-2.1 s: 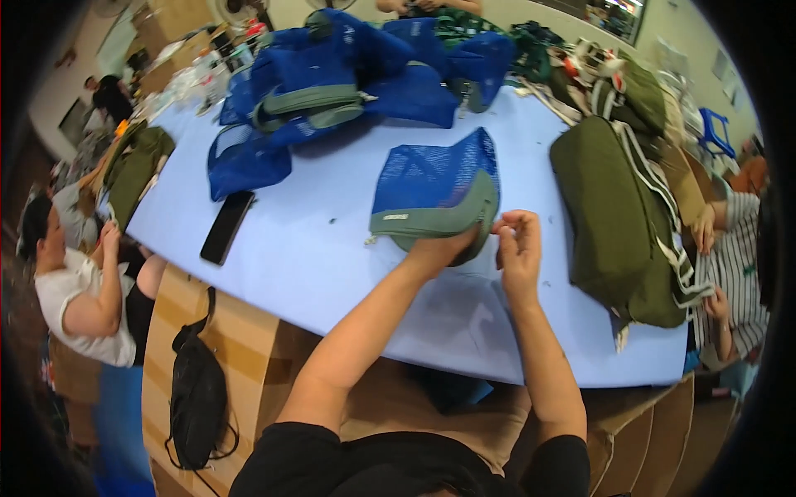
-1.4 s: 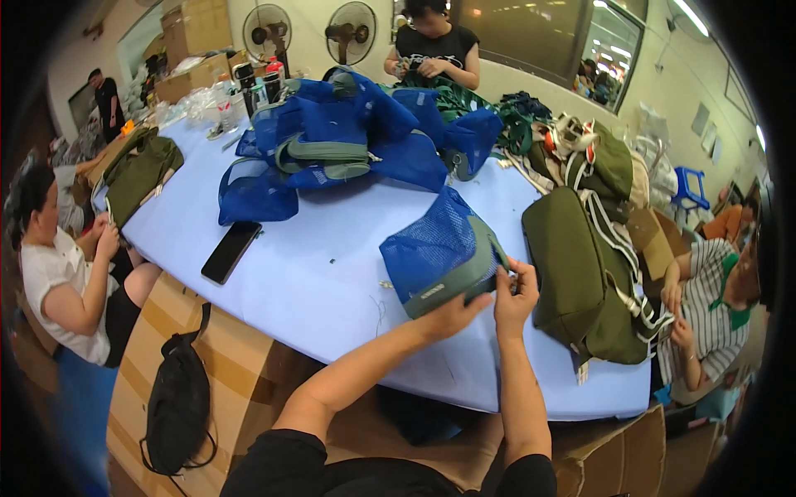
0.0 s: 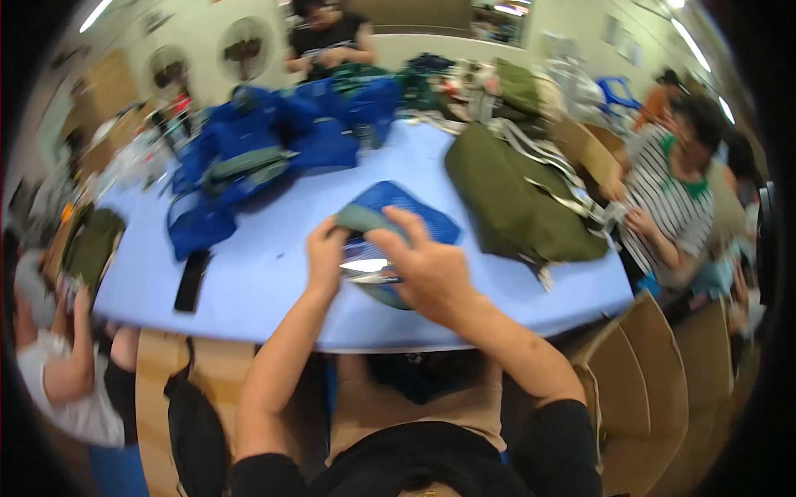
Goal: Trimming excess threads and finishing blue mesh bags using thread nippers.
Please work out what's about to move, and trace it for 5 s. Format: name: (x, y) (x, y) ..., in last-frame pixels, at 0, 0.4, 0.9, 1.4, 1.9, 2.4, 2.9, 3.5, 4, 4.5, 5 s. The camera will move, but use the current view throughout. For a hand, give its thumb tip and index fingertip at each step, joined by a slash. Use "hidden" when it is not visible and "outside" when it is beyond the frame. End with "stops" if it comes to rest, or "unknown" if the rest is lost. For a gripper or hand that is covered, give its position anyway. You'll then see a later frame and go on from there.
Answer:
blue mesh pouch with grey-green zipper trim: (392, 230) (405, 278) (385, 289) (354, 252) (386, 265) (401, 262) (401, 271) (344, 227) (363, 226) (371, 229) (372, 228)
metal thread nippers: (371, 268) (374, 261) (404, 236) (388, 276) (416, 327) (430, 255) (424, 219) (431, 228) (407, 232) (402, 238) (399, 241)
left hand: (349, 222)/(357, 218) (369, 274)/(375, 257) (330, 272)/(365, 257) (313, 253)/(340, 243) (333, 261)/(358, 255) (390, 261)/(412, 266) (376, 251)/(407, 276) (319, 232)/(350, 218) (332, 240)/(369, 223) (332, 241)/(371, 223) (336, 240)/(377, 223)
right hand: (398, 264)/(382, 236) (393, 259)/(401, 251) (386, 246)/(389, 244) (393, 283)/(401, 273) (423, 328)/(414, 318) (414, 245)/(406, 226) (409, 222)/(403, 217) (417, 229)/(420, 211) (406, 239)/(414, 228) (401, 244)/(410, 231) (400, 245)/(409, 233)

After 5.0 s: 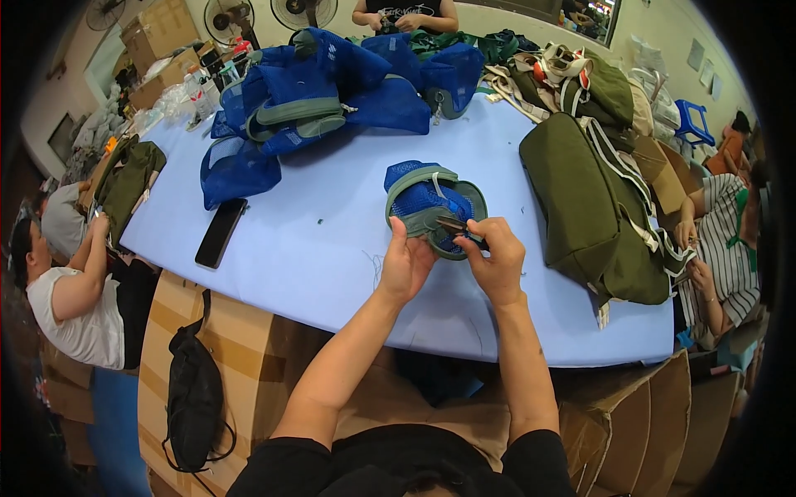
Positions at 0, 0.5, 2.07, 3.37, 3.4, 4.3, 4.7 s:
blue mesh pouch with grey-green zipper trim: (434, 209) (435, 207) (428, 205) (436, 205) (437, 205) (456, 208) (456, 211)
metal thread nippers: (463, 231) (472, 230) (461, 236) (467, 234) (472, 230) (449, 262) (469, 252)
left hand: (390, 214)/(441, 203) (399, 217)/(447, 207) (395, 221)/(443, 209) (401, 226)/(443, 216) (400, 224)/(443, 214) (409, 220)/(457, 223) (408, 215)/(457, 219)
right hand: (462, 236)/(477, 225) (462, 238)/(478, 227) (460, 243)/(472, 232) (463, 245)/(477, 231) (465, 243)/(481, 229) (464, 253)/(461, 241) (470, 252)/(472, 237)

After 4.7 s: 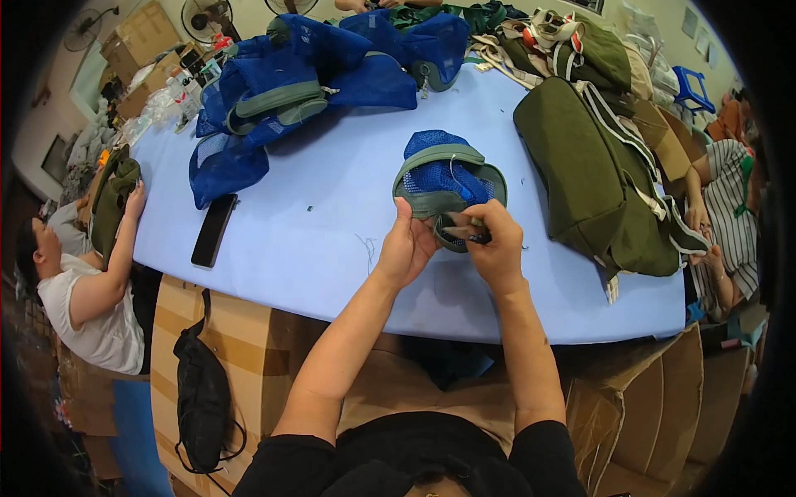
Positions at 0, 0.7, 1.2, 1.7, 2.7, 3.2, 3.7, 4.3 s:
metal thread nippers: (465, 229) (504, 227) (476, 226) (435, 223) (452, 246) (463, 212) (458, 214) (492, 204)
left hand: (397, 195)/(450, 194) (406, 192)/(448, 195) (424, 198)/(447, 197) (413, 202)/(431, 206) (408, 194)/(427, 195) (417, 196)/(436, 197) (420, 200)/(436, 197) (430, 205)/(448, 204)
right hand: (467, 228)/(466, 213) (469, 226)/(475, 218) (462, 229)/(466, 220) (446, 226)/(454, 217) (443, 264)/(452, 232) (464, 227)/(478, 211) (467, 226)/(479, 216) (470, 213)/(490, 194)

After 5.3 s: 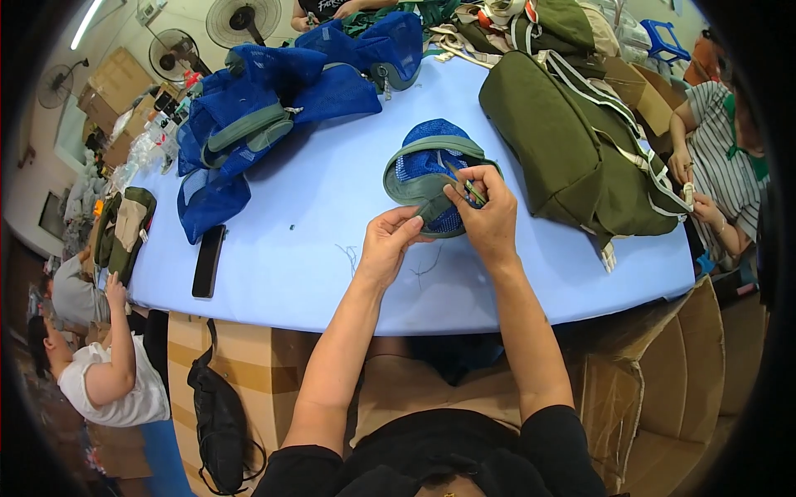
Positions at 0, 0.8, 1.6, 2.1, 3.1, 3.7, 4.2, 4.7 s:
blue mesh pouch with grey-green zipper trim: (439, 174) (428, 182) (413, 193) (416, 200) (434, 263) (429, 303) (421, 303) (371, 361)
metal thread nippers: (468, 188) (464, 196) (472, 186) (477, 181) (529, 260) (520, 248) (543, 268) (450, 297)
left hand: (418, 218)/(427, 208) (384, 203)/(411, 197) (354, 197)/(388, 181) (368, 209)/(391, 191) (396, 279)/(389, 263) (407, 329)/(376, 316) (344, 353)/(362, 338) (411, 353)/(411, 320)
right hand: (450, 186)/(465, 176) (446, 194)/(457, 193) (456, 188)/(470, 174) (456, 190)/(464, 171) (506, 246)/(527, 210) (491, 247)/(493, 242) (496, 268)/(498, 258) (428, 313)/(425, 299)

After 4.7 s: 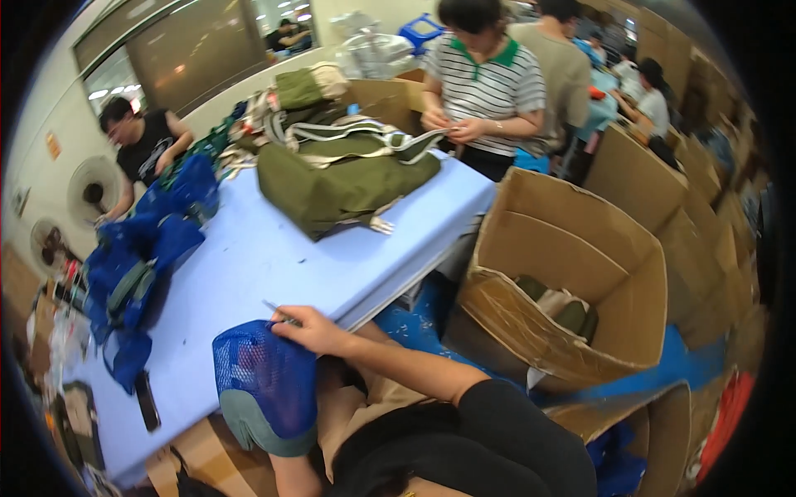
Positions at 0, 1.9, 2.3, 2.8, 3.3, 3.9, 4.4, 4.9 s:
blue mesh pouch with grey-green zipper trim: (265, 383) (278, 311) (259, 285) (195, 290) (222, 296) (248, 303) (265, 308) (253, 300)
metal thread nippers: (284, 314) (320, 264) (325, 237) (320, 247) (274, 226) (276, 250) (262, 322) (361, 279)
left hand: (287, 365)/(274, 344) (293, 317)/(288, 288) (246, 333)/(245, 304) (233, 329)/(230, 322) (253, 351)/(249, 338) (271, 359)/(270, 342) (282, 362)/(282, 346) (269, 360)/(270, 342)
right hand: (275, 329)/(272, 325) (264, 282)/(268, 267) (310, 244)/(309, 242) (308, 247)/(303, 238) (257, 239)/(250, 229) (258, 275)/(257, 264) (275, 319)/(261, 314) (352, 295)/(351, 289)

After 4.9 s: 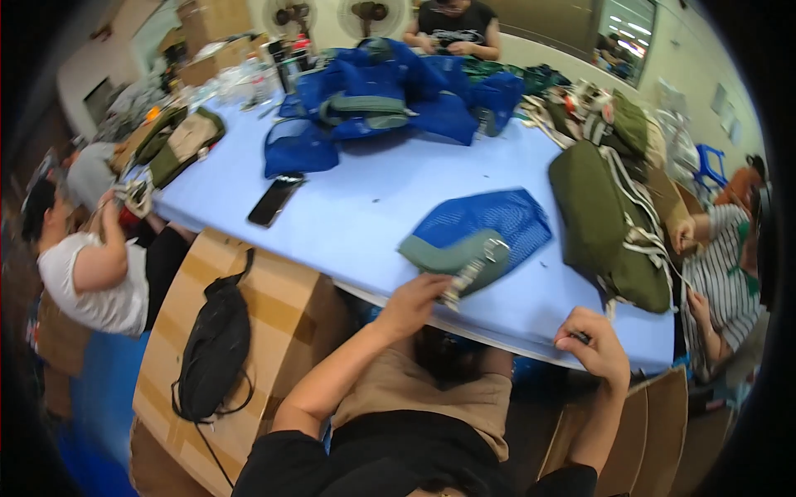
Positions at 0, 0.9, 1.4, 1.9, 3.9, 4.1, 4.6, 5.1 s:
blue mesh pouch with grey-green zipper trim: (475, 242) (447, 222) (460, 253) (473, 243) (498, 253) (498, 254) (492, 244) (499, 250)
metal thread nippers: (580, 337) (566, 274) (527, 282) (553, 283) (547, 303) (560, 286) (543, 280) (557, 297)
left hand: (431, 297)/(450, 287) (418, 284)/(421, 280) (421, 313)/(428, 289) (455, 269)/(469, 261) (454, 256)/(475, 257) (459, 264)/(474, 279) (484, 295)/(505, 288) (473, 265)/(481, 257)
right hand: (561, 339)/(565, 334) (545, 275)/(549, 274) (516, 299)/(529, 268) (527, 286)/(531, 273) (532, 284)/(538, 279) (543, 272)/(544, 274) (522, 270)/(524, 273) (539, 282)/(538, 285)

